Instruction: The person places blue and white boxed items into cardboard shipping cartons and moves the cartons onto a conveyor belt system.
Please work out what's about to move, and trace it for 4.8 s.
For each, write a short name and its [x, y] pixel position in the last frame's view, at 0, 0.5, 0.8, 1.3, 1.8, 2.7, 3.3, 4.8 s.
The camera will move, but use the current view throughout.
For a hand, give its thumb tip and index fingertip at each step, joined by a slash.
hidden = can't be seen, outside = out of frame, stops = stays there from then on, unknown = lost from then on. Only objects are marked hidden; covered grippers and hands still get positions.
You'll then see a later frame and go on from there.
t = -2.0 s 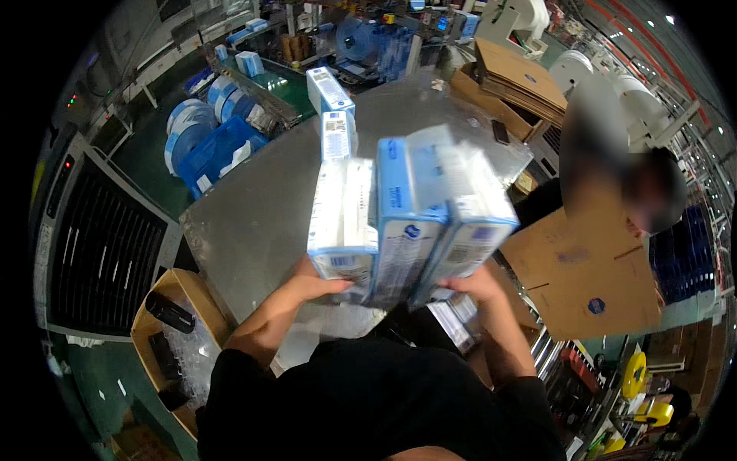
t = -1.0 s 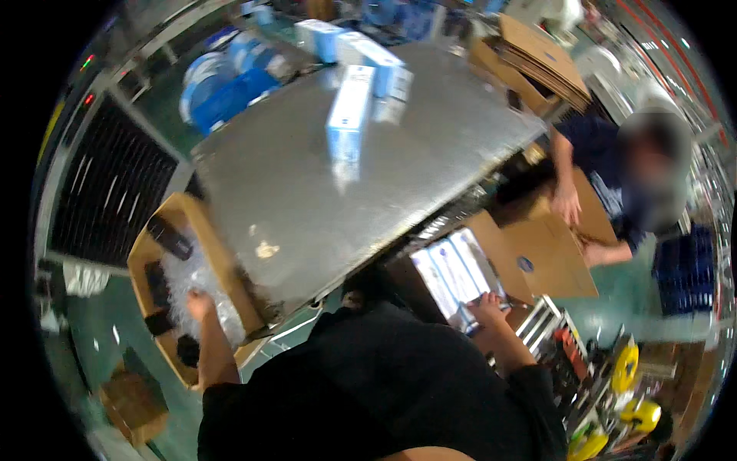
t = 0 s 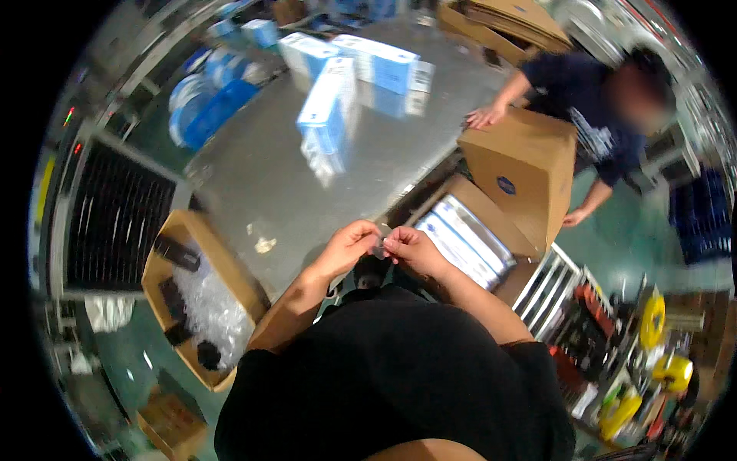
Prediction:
brown cardboard carton: [472, 242] [472, 242] [463, 258] [450, 256] [539, 287] [605, 345] [605, 345] hidden
small clear plastic bag: [382, 239] [472, 261] hidden hidden hidden hidden hidden hidden
left hand: [373, 239]/[378, 232] [396, 250]/[391, 227] [395, 281]/[432, 250] [409, 249]/[412, 214] [492, 311]/[502, 269] [557, 334]/[571, 322] [455, 277]/[457, 267] [445, 245]/[476, 214]
right hand: [386, 242]/[386, 246] [476, 252]/[489, 253] [500, 277]/[507, 279] [450, 293]/[468, 275] [521, 298]/[539, 287] [589, 419]/[603, 426] unknown

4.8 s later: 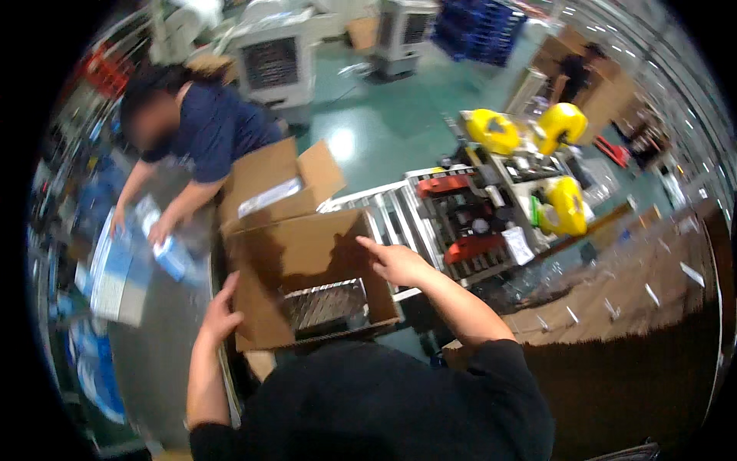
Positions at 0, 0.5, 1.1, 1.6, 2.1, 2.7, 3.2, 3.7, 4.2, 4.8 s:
brown cardboard carton: [309, 280] [329, 297] [289, 296] [291, 277] [288, 280] [289, 288] [291, 293] stops
three blue and white packs: hidden hidden hidden [110, 282] [110, 282] [110, 282] [116, 275] [138, 262] [192, 350] [153, 280]
left hand: [239, 315]/[236, 273] [316, 317]/[305, 290] [215, 307]/[208, 311] [226, 288]/[226, 286] [237, 307]/[233, 306] [185, 306]/[185, 305] [105, 284]/[93, 285] [132, 275]/[125, 280] [175, 371]/[183, 368] [176, 363]/[165, 341]
right hand: [370, 271]/[361, 237] [362, 262]/[358, 232] [368, 296]/[371, 295] [322, 255]/[328, 232] [312, 334]/[305, 318] [287, 330]/[287, 322] [284, 312]/[285, 305] [173, 248]/[183, 237] [193, 336]/[204, 331] [195, 304]/[189, 290]

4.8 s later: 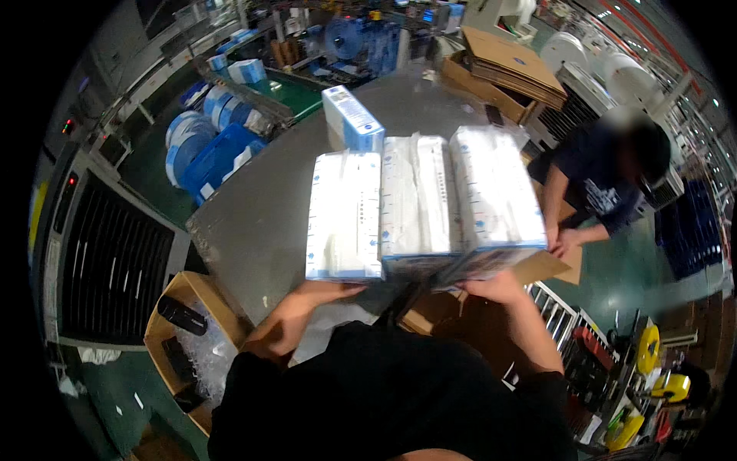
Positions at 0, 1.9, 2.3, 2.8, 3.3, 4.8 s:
brown cardboard carton: [461, 328] [470, 310] [475, 310] stops
three blue and white packs: [420, 207] [455, 305] [455, 305] hidden hidden hidden
blue and white pack: [351, 121] [407, 164] [438, 198] [449, 187] [441, 194] [501, 310]
blue and white pack: [246, 70] [246, 70] [317, 96] [406, 210] [405, 209] [480, 329]
blue and white pack: hidden [266, 75] [266, 75] [340, 111] [345, 163] [465, 336]
left hand: [359, 290]/[362, 256] [435, 171]/[429, 160] [349, 123]/[342, 100] [375, 105]/[360, 100] [383, 193]/[372, 189] [381, 318]/[372, 306]
right hand: [461, 287]/[462, 266] [445, 300]/[448, 296] [469, 304]/[470, 301] [424, 217]/[432, 197] [423, 224]/[440, 198] [509, 332]/[521, 306]

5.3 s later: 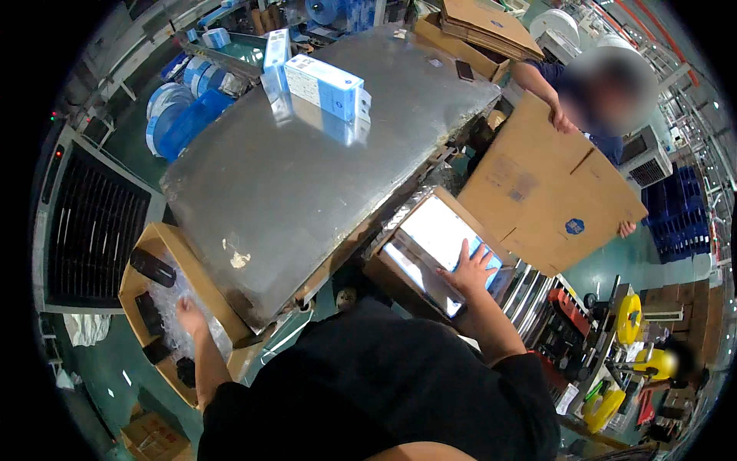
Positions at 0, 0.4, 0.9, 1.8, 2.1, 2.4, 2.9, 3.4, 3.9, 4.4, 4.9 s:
brown cardboard carton: [438, 259] [438, 259] [438, 259] [438, 259] [438, 259] [438, 259] [438, 259] [434, 260] [431, 267] [549, 302] [585, 322]
small clear plastic bag: hidden hidden hidden [206, 297] [301, 233] [398, 249] [435, 282] hidden hidden hidden hidden
left hand: [192, 299]/[186, 301] [230, 339]/[230, 347] [211, 338]/[214, 342] [203, 292]/[198, 290] [294, 236]/[297, 232] [383, 239]/[386, 235] [360, 239]/[360, 232] [383, 278]/[399, 262] [381, 274]/[382, 244] [493, 314]/[503, 275] [538, 326]/[549, 297]
right hand: [439, 274]/[465, 240] [450, 276]/[474, 237] [463, 266]/[464, 260] [428, 282]/[428, 276] [414, 270]/[417, 260] [405, 258]/[406, 261] [445, 272]/[440, 277] [444, 287]/[454, 273] [429, 306]/[449, 288] [521, 307]/[536, 298] [544, 330]/[556, 329]

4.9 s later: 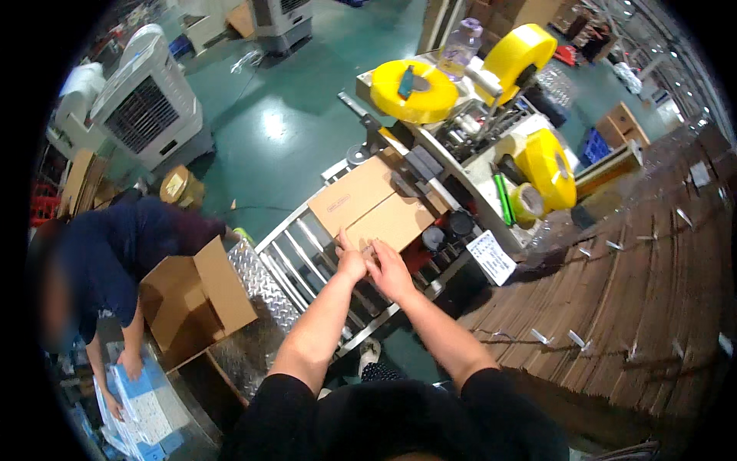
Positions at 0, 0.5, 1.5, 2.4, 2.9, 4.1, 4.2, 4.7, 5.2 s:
brown cardboard carton: [371, 210] [416, 283] hidden hidden hidden hidden hidden hidden hidden
brown cardboard carton: hidden hidden [308, 447] [265, 397] [276, 380] [246, 381] [254, 378] [251, 371] [253, 378]
left hand: [371, 254]/[336, 229] [309, 371]/[301, 361] [224, 432]/[198, 433] [247, 452]/[216, 419] [280, 417]/[268, 397] [208, 415]/[209, 401] [228, 413]/[216, 406] [225, 410]/[227, 408] [213, 423]/[219, 416]

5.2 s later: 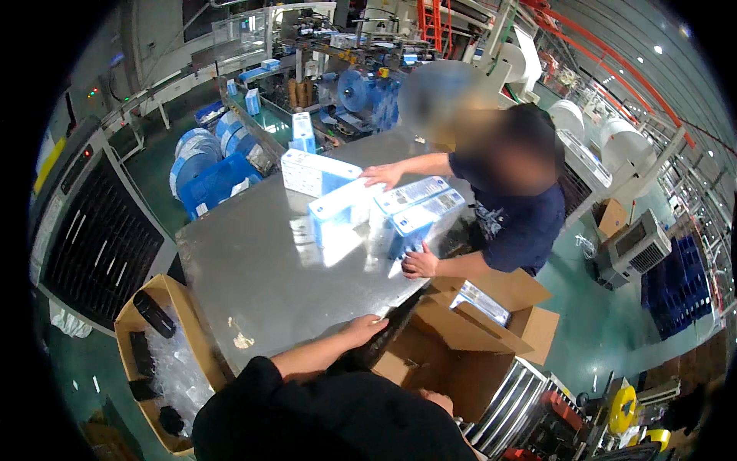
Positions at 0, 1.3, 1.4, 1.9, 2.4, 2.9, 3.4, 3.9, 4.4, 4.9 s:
three blue and white packs: hidden [388, 227] [387, 247] [384, 236] [314, 303] [418, 263] [429, 375] [415, 370] [423, 354] [423, 354]
blue and white pack: hidden [262, 84] [262, 84] [262, 84] [262, 84] [262, 84] [262, 84] [262, 84] [262, 84] [368, 175]
left hand: [389, 321]/[383, 321] [374, 251]/[376, 246] [376, 238]/[382, 228] [367, 250]/[364, 245] [285, 292]/[289, 301] [346, 333]/[360, 305] [369, 338]/[372, 324] [317, 369]/[313, 363] [331, 273]/[328, 262] [407, 201]/[401, 192]
right hand: [415, 402]/[420, 396] [406, 297]/[418, 281] [393, 282]/[406, 260] [382, 278]/[395, 260] [348, 314]/[354, 314] [446, 343]/[456, 320] [447, 372]/[460, 358] [423, 360]/[429, 353] [378, 370]/[385, 366] [414, 349]/[420, 350]

